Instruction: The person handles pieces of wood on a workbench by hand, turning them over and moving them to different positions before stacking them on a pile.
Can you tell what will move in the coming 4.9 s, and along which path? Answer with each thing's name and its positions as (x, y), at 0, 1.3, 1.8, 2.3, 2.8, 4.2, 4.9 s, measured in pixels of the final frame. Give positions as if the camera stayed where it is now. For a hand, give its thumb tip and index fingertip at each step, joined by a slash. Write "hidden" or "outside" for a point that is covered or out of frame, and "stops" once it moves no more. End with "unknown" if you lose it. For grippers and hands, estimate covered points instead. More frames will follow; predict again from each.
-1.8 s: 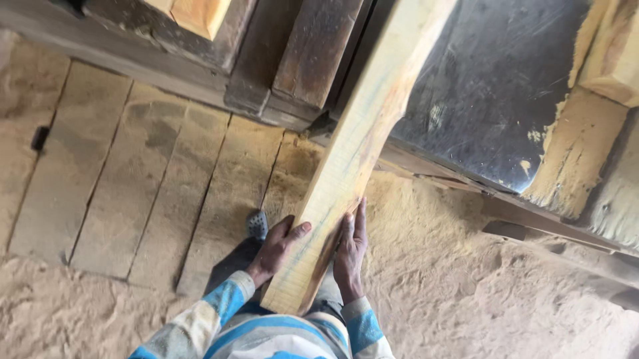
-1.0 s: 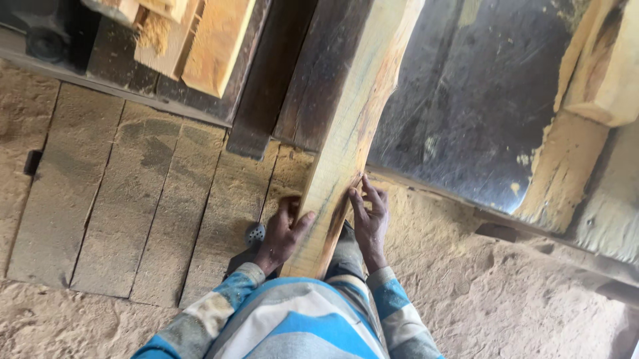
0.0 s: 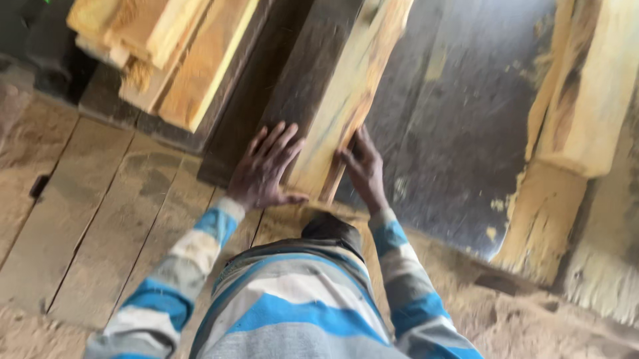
narrow pale wooden plank with reddish edge: (354, 92) (382, 15) outside (420, 31) (393, 150) (359, 69) (353, 87)
left hand: (309, 200)/(302, 138) (334, 86)/(334, 56) (301, 128)/(301, 101) (320, 140)/(313, 113) (334, 269)/(327, 249) (309, 146)/(307, 139) (320, 169)/(324, 128)
right hand: (341, 149)/(356, 123) (394, 41)/(398, 33) outside (446, 49)/(456, 48) (358, 187)/(397, 166) (322, 168)/(347, 138) (344, 131)/(356, 118)

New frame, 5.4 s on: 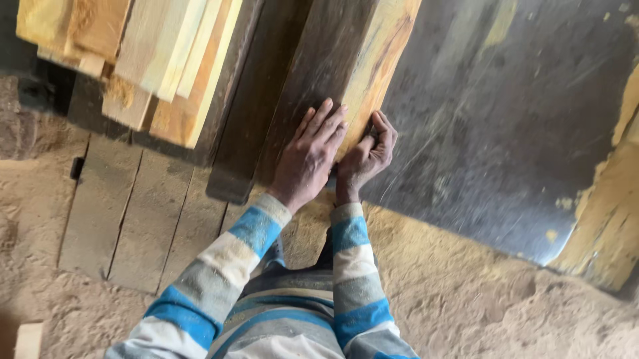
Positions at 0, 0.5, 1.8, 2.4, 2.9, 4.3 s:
narrow pale wooden plank with reddish edge: (377, 68) (404, 3) hidden hidden hidden hidden
wide yellow wooden slab with bark edge: (634, 125) (634, 125) outside (480, 214) (444, 233) (376, 213)
left hand: (330, 150)/(343, 124) (351, 108)/(356, 97) (441, 206)/(440, 181) (392, 256)/(380, 239) (357, 295)/(351, 291) (327, 310)/(300, 261)
right hand: (375, 136)/(374, 117) (423, 28)/(420, 7) outside/(613, 151) (474, 307)/(475, 291) (401, 293)/(445, 283) (334, 311)/(383, 287)

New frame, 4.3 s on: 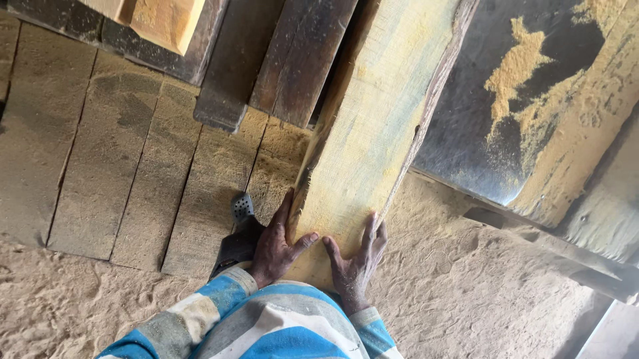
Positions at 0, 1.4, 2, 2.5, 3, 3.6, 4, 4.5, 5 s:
wide yellow wooden slab with bark edge: (381, 130) outside (366, 93) (376, 66) (387, 15) outside outside outside outside
left hand: (318, 237)/(288, 191) (338, 149)/(316, 92) (355, 99)/(332, 39) (328, 103)/(326, 66) (334, 69)/(334, 30) (346, 18)/outside (336, 41)/(328, 0) (318, 74)/(308, 38) (311, 86)/(300, 56)
right hand: (324, 239)/(375, 214) (346, 136)/(398, 109) (359, 95)/(417, 68) (362, 68)/(416, 52) (375, 28)/(431, 12) outside outside outside (394, 4)/outside

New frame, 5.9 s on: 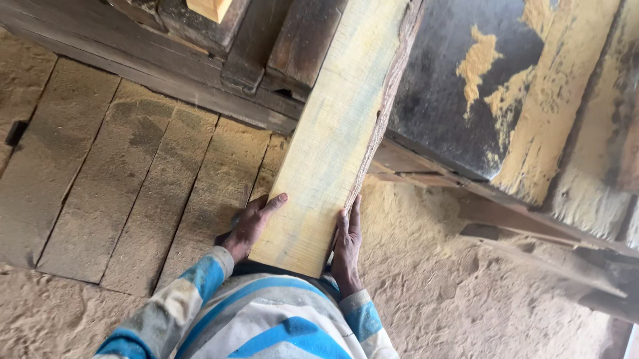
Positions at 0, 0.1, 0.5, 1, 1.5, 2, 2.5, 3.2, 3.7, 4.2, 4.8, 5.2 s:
wide yellow wooden slab with bark edge: (342, 130) (341, 127) (345, 125) (346, 64) (356, 22) (378, 2) outside outside (354, 125) (331, 193) (338, 174) (336, 140)
left hand: (283, 197)/(289, 199) (283, 194)/(290, 197) (285, 204)/(286, 203) (278, 209)/(281, 159) (290, 136)/(297, 103) (317, 64)/(320, 35) (317, 22)/outside (276, 116)/(267, 102) (305, 216)/(286, 189) (278, 289)/(277, 280) (284, 305)/(267, 255) (269, 296)/(279, 249)
right hand: (343, 211)/(358, 194) (343, 209)/(357, 192) (344, 215)/(361, 198) (345, 145)/(372, 131) (361, 78)/(387, 66) (377, 35)/(410, 27) (388, 10)/(418, 11) outside (355, 217)/(371, 199) (315, 290)/(342, 264) (320, 273)/(347, 245) (322, 238)/(347, 211)

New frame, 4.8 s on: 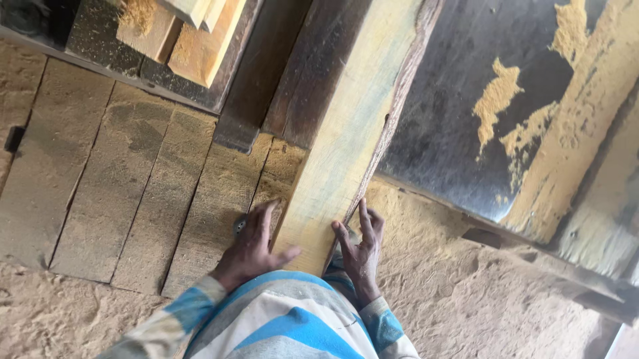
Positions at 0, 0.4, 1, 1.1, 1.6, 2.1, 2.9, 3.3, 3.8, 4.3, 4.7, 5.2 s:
wide yellow wooden slab with bark edge: (357, 125) (359, 86) (357, 25) (361, 19) outside outside outside (369, 117) (343, 132) (345, 116) (353, 75) (365, 35)
left hand: (297, 252)/(281, 204) (283, 241)/(296, 195) (295, 145)/(302, 112) (294, 138)/(301, 105) (309, 84)/(316, 54) (292, 32)/outside (301, 79)/(296, 49) (303, 221)/(301, 215) (294, 219)/(293, 219) (285, 212)/(273, 190) (300, 147)/(298, 127) (304, 135)/(298, 102)
right hand: (334, 225)/(362, 200) (339, 188)/(364, 163) (349, 104)/(371, 82) (350, 93)/(372, 71) (370, 46)/(390, 34) outside (352, 37)/(401, 13) (339, 210)/(356, 191) (330, 210)/(346, 191) (329, 198)/(349, 176) (334, 172)/(358, 146) (351, 110)/(375, 84)

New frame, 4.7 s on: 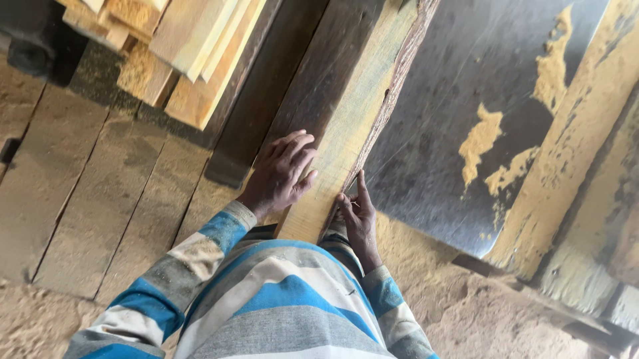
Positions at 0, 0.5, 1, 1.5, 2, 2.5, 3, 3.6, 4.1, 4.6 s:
wide yellow wooden slab with bark edge: (361, 110) (372, 77) (375, 81) (379, 39) outside (449, 18) (418, 185) (359, 174) (364, 124) (378, 76)
left hand: (313, 172)/(312, 154) (316, 162)/(312, 132) (321, 140)/(336, 106) (333, 92)/(341, 65) (326, 97)/(326, 66) (325, 106)/(321, 77) (358, 275)/(351, 258) (300, 283)/(299, 271) (317, 210)/(317, 192) (329, 149)/(327, 138)
right hand: (341, 196)/(362, 172) (358, 140)/(379, 118) (371, 127)/(375, 119) (385, 75)/(387, 69) outside (493, 40)/(495, 35) (385, 205)/(436, 183) (352, 200)/(374, 181) (351, 182)/(369, 161) (351, 145)/(372, 123)

